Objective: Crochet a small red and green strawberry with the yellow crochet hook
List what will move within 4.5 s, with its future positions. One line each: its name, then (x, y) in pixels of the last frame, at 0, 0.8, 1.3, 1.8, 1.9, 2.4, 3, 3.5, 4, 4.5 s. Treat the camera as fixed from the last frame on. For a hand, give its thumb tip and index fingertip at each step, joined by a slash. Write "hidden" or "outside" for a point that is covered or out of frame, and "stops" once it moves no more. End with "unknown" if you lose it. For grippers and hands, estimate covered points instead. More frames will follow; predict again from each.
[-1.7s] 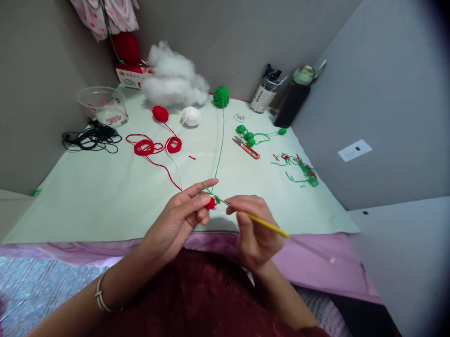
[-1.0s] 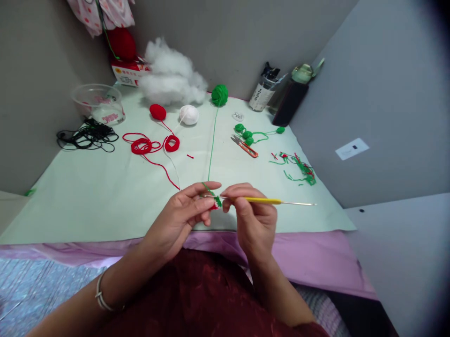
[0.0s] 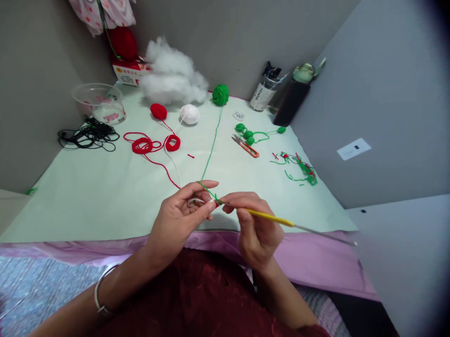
yellow crochet hook: (267, 216) (263, 201) (250, 251) (242, 264) (240, 262) (261, 205) (261, 198) (261, 207) (257, 201) (261, 193)
left hand: (220, 201)/(219, 187) (208, 191)/(213, 187) (217, 203)/(221, 181) (220, 206)/(219, 184) (222, 207)/(220, 180) (218, 200)/(219, 182) (218, 201)/(222, 187) (222, 202)/(221, 178) (223, 205)/(223, 185) (216, 199)/(219, 186)
right hand: (238, 209)/(226, 207) (239, 201)/(228, 205) (223, 222)/(213, 213) (219, 227)/(210, 217) (220, 225)/(213, 215) (240, 201)/(229, 200) (244, 196)/(234, 195) (238, 200)/(230, 199) (237, 198)/(227, 197) (249, 191)/(237, 196)

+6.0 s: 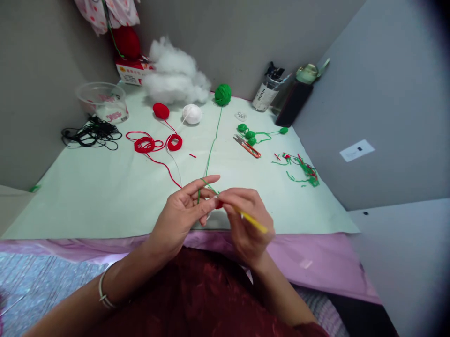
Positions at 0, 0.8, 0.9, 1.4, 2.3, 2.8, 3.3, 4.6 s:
yellow crochet hook: (252, 221) (255, 194) (255, 194) (260, 201) (253, 203) (254, 190) (258, 186) (275, 197)
small crocheted strawberry piece: (218, 202) (221, 205) (220, 204) (221, 208) (218, 208) (240, 223) (245, 213) (254, 221)
left hand: (221, 198)/(221, 179) (220, 202)/(220, 187) (219, 202)/(220, 188) (220, 207)/(221, 188) (218, 208)/(210, 197) (192, 195)/(198, 193) unknown
right hand: (224, 205)/(216, 198) (240, 192)/(231, 194) (242, 191)/(231, 194) (240, 199)/(230, 200) (230, 200)/(223, 199) (252, 190)/(242, 202) (255, 187)/(245, 198) (268, 197)/(258, 205)

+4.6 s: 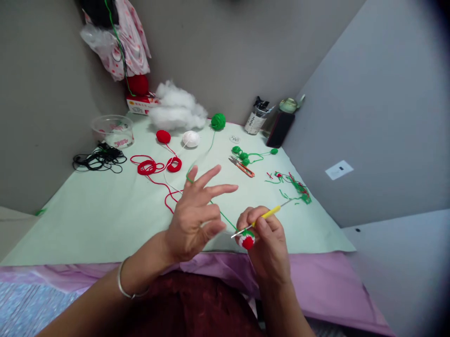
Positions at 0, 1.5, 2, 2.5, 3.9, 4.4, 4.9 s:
yellow crochet hook: (264, 216) (204, 249) (193, 239) (182, 231) (183, 239) (179, 237) (179, 238)
small crocheted strawberry piece: (247, 240) (209, 227) (200, 218) (188, 209) (195, 216) (190, 220) (189, 220)
orange thread snips: (243, 167) (243, 167) (243, 167) (239, 165) (210, 211) (208, 211) (206, 210)
left hand: (224, 214)/(226, 227) (210, 218)/(212, 191) (201, 209)/(199, 191) (194, 197)/(192, 185) (197, 207)/(196, 195) stops
right hand: (258, 216)/(250, 224) (219, 217)/(214, 197) (211, 212)/(213, 221) (238, 166)/(236, 165) (204, 213)/(202, 221) (208, 209)/(207, 225) (203, 211)/(203, 224)

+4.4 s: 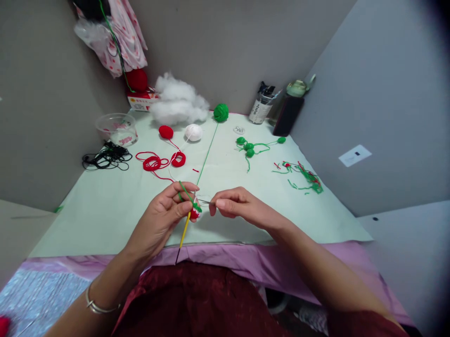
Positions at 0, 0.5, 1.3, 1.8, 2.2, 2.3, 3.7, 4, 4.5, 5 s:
yellow crochet hook: (185, 229) (184, 231) (184, 232) (173, 218) (192, 222) (191, 223) (244, 218) (246, 210) (250, 202) (260, 230)
small crocheted strawberry piece: (195, 213) (194, 213) (194, 214) (182, 196) (202, 200) (203, 201) (215, 212) stops
orange thread snips: (212, 203) (211, 202) (211, 206) (238, 171) (248, 173) stops
left hand: (197, 199)/(197, 188) (197, 201)/(198, 187) (197, 201)/(197, 189) (184, 189)/(182, 182) (202, 192)/(197, 187) (204, 195)/(197, 190) (214, 207)/(207, 186) (214, 208)/(204, 180) (215, 209)/(207, 182) (214, 209)/(207, 185)
right hand: (213, 201)/(213, 217) (207, 203)/(209, 216) (203, 203)/(207, 219) (230, 177)/(232, 175) (198, 206)/(200, 199) (196, 204)/(204, 200) (227, 211)/(216, 205) (223, 207)/(221, 203) (235, 201)/(228, 203) (231, 220)/(218, 219)

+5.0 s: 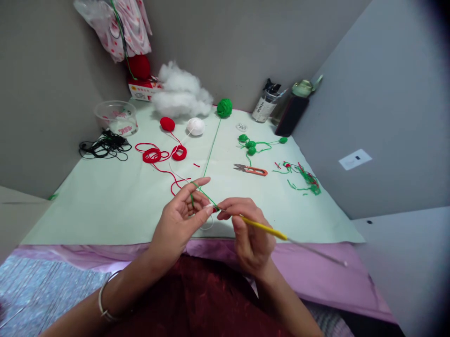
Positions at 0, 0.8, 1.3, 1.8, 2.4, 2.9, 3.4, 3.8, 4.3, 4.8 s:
yellow crochet hook: (263, 227) (247, 230) (258, 201) (267, 223) (270, 210) (264, 232) (251, 231) (260, 203) (264, 203) (269, 208)
left hand: (216, 204)/(209, 180) (222, 205)/(217, 182) (222, 206)/(223, 187) (219, 205)/(219, 187) (220, 207)/(218, 185) (218, 202)/(220, 184) (219, 197)/(221, 185) (223, 202)/(221, 182) (222, 202)/(219, 197) (220, 202)/(217, 198)
right hand: (233, 216)/(221, 215) (224, 211)/(215, 204) (237, 197)/(228, 197) (237, 215)/(225, 211) (246, 208)/(234, 207) (233, 215)/(223, 208) (230, 211)/(220, 204) (237, 199)/(229, 197) (242, 197)/(234, 196) (247, 202)/(237, 203)

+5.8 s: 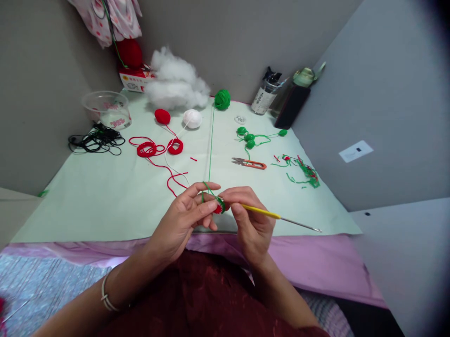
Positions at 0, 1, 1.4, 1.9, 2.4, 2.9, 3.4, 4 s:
yellow crochet hook: (259, 211) (264, 226) (264, 203) (268, 204) (257, 191) (232, 240) (234, 232) (257, 198)
small crocheted strawberry piece: (219, 206) (214, 204) (213, 203) (210, 198) (216, 206) (214, 204) (214, 207) (217, 200)
left hand: (223, 200)/(220, 188) (219, 202)/(212, 179) (218, 199)/(215, 177) (215, 193)/(216, 180) (220, 201)/(220, 184) (219, 201)/(219, 181) (220, 196)/(220, 181) (218, 196)/(219, 182)
right hand: (233, 203)/(222, 202) (231, 215)/(217, 211) (240, 200)/(227, 200) (239, 199)/(227, 197) (245, 190)/(232, 196) (222, 213)/(212, 205) (222, 208)/(212, 201) (237, 194)/(227, 194)

